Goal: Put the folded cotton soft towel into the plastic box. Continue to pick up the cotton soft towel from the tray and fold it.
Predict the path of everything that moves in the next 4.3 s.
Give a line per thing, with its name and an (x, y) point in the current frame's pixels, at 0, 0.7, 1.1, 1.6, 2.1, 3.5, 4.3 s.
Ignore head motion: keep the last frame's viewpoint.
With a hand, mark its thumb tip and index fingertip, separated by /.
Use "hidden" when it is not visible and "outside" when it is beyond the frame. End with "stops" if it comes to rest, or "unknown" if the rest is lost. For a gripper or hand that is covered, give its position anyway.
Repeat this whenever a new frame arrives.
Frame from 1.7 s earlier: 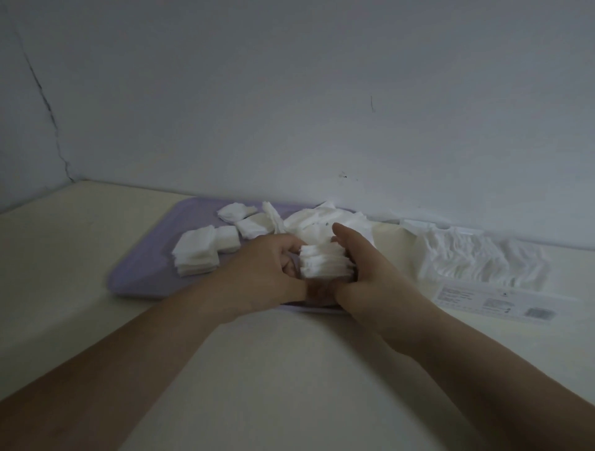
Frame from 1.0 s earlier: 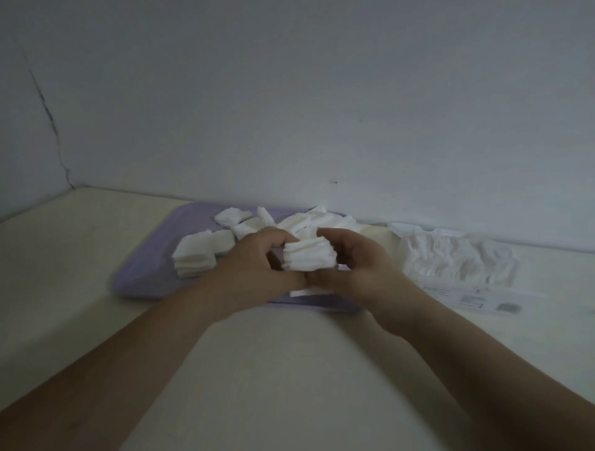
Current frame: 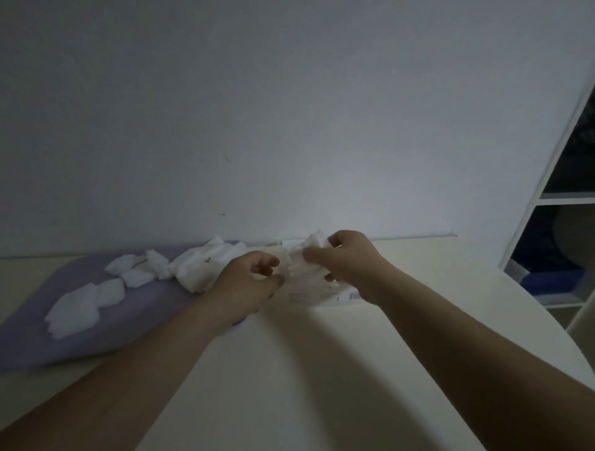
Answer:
stack of white cotton towels: hidden hidden hidden hidden (179, 272) (178, 283) (182, 309)
left hand: (283, 275)/(279, 264) (285, 272)/(268, 265) (282, 273)/(272, 268) (189, 267)/(189, 254) (111, 297)/(109, 281) (134, 272)/(134, 267) (172, 318)/(170, 306)
right hand: (308, 255)/(319, 261) (284, 280)/(306, 272) (280, 270)/(298, 271) (201, 255)/(199, 235) (167, 288)/(180, 274) (190, 281)/(185, 286) (203, 291)/(184, 291)

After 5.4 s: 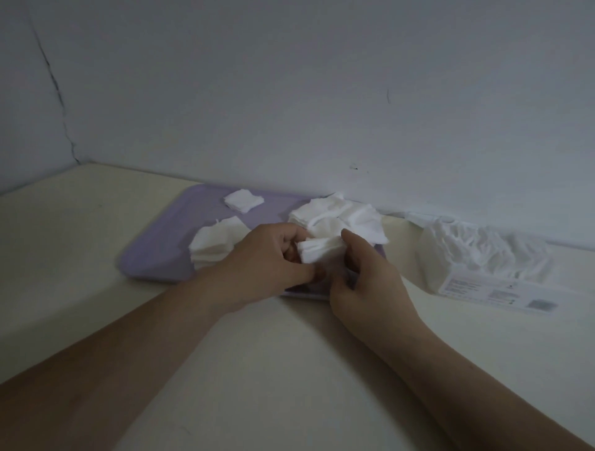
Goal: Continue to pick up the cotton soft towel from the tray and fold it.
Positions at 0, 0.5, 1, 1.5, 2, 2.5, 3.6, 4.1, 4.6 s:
stack of white cotton towels: (323, 251) (314, 251) (332, 257) (332, 251) (336, 252) (335, 253) (324, 267) (323, 260) (320, 268)
small pile of white cotton towels: (216, 243) (216, 243) (216, 243) (261, 244) (267, 251) (262, 248) hidden hidden hidden
left hand: (324, 276)/(320, 253) (317, 271)/(318, 252) (293, 258)/(314, 241) (256, 254)/(272, 238) (273, 263)/(282, 251) (257, 241)/(269, 234) (309, 268)/(310, 248) (309, 263)/(303, 241) (313, 266)/(305, 257)
right hand: (339, 274)/(337, 229) (343, 279)/(325, 233) (332, 273)/(336, 254) (336, 260)/(344, 250) (341, 259)/(350, 252) (336, 261)/(345, 249) (343, 264)/(333, 238) (330, 275)/(332, 237) (341, 269)/(333, 238)

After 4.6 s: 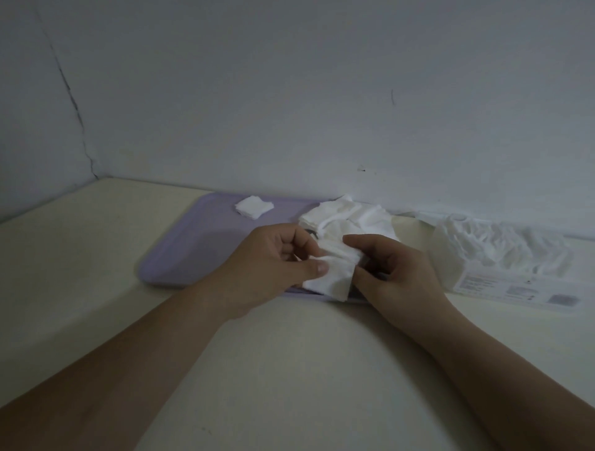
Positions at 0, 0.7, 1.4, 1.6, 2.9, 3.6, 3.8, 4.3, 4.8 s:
stack of white cotton towels: (333, 269) (338, 263) (342, 260) (339, 261) (340, 259) (341, 261) (347, 252) (342, 266) (337, 259)
left hand: (326, 268)/(318, 259) (337, 280)/(337, 256) (277, 225)/(277, 212) (277, 260)/(251, 257) (324, 275)/(320, 263) (291, 252)/(291, 239) (315, 256)/(313, 241) (332, 272)/(337, 260) (328, 283)/(319, 223)
right hand: (353, 270)/(345, 240) (361, 276)/(341, 238) (338, 272)/(348, 240) (335, 269)/(348, 241) (328, 273)/(342, 237) (347, 270)/(346, 228) (345, 268)/(357, 225) (347, 276)/(347, 230) (349, 283)/(343, 235)

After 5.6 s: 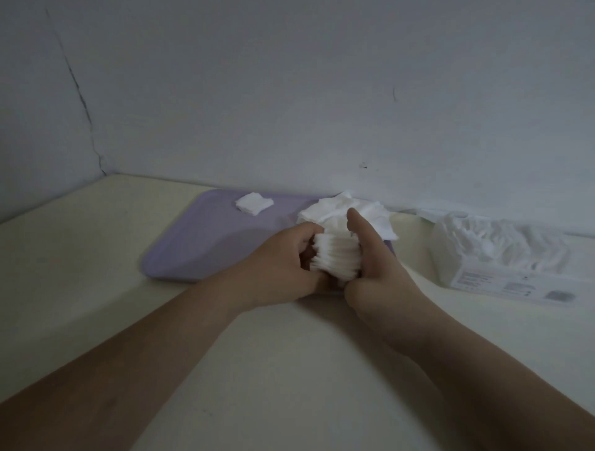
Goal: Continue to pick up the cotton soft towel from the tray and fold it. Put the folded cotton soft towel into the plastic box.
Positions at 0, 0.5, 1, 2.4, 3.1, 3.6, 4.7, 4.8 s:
stack of white cotton towels: (337, 256) (365, 223) (504, 210) hidden hidden hidden hidden hidden
stack of white cotton towels: hidden hidden hidden hidden hidden hidden (324, 184) (341, 192)
small white cotton towel: (254, 203) (254, 203) (254, 203) (254, 203) (254, 203) hidden (293, 241) (289, 241)
left hand: (336, 281)/(338, 252) (367, 253)/(354, 219) (488, 227)/(491, 199) (499, 254)/(511, 262) (461, 247)/(481, 242) (268, 229)/(268, 209) (305, 252)/(280, 242) (301, 250)/(283, 234)
right hand: (344, 292)/(347, 214) (370, 259)/(360, 219) (506, 221)/(476, 210) (511, 268)/(534, 251) (488, 207)/(541, 221) (304, 229)/(320, 210) (318, 189)/(327, 189) (333, 197)/(338, 189)

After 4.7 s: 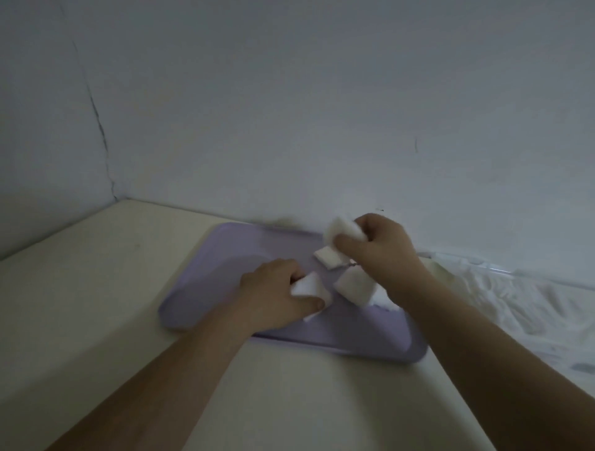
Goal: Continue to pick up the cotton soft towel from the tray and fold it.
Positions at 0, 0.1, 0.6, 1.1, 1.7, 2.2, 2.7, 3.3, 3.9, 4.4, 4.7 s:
stack of white cotton towels: (345, 235) (363, 247) (399, 301) (371, 323) (373, 320) (376, 324) (373, 326) (399, 305) (408, 302) (401, 307) (397, 307)
small white cotton towel: (311, 292) (308, 293) (359, 298) hidden hidden hidden hidden hidden hidden hidden hidden
small pile of white cotton towels: hidden hidden hidden hidden hidden hidden (370, 286) (357, 281) (351, 295) (358, 314) (356, 318)
left hand: (323, 304)/(297, 290) (320, 304)/(300, 282) (356, 307)/(358, 295) (365, 326)/(361, 315) (369, 325)/(354, 303) (370, 311)/(364, 301) (354, 298)/(356, 302) (370, 292)/(359, 275) (357, 311)/(350, 277) (365, 330)/(365, 275) (353, 331)/(366, 284)
right hand: (339, 240)/(347, 241) (355, 252)/(360, 243) (396, 300)/(408, 305) (387, 317)/(385, 317) (375, 342)/(379, 317) (385, 327)/(377, 292) (379, 324)/(374, 298) (409, 301)/(415, 283) (415, 300)/(421, 278) (403, 303)/(408, 283) (398, 312)/(403, 286)

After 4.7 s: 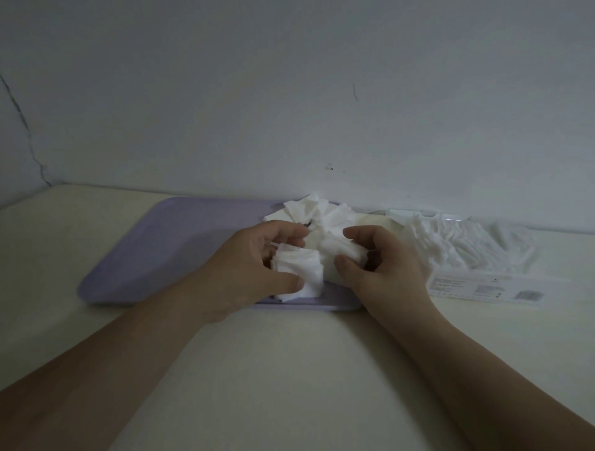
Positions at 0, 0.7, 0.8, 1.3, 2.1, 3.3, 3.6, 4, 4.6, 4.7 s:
stack of white cotton towels: (341, 257) (317, 272) (315, 268) (324, 262) (317, 257) (360, 237) (355, 236) (354, 240) (329, 254) (329, 256)
left hand: (297, 285)/(307, 235) (304, 279)/(308, 234) (304, 275)/(307, 230) (314, 286)/(304, 258) (309, 274)/(315, 243) (303, 245)/(280, 255) (307, 260)/(297, 252) (277, 226)/(271, 227) (313, 260)/(311, 259) (314, 259)/(309, 259)
right hand: (343, 262)/(346, 234) (337, 271)/(329, 246) (315, 285)/(322, 244) (337, 284)/(322, 230) (323, 277)/(322, 242) (359, 242)/(371, 233) (354, 242)/(366, 232) (355, 245)/(366, 233) (331, 261)/(330, 246) (332, 258)/(328, 247)

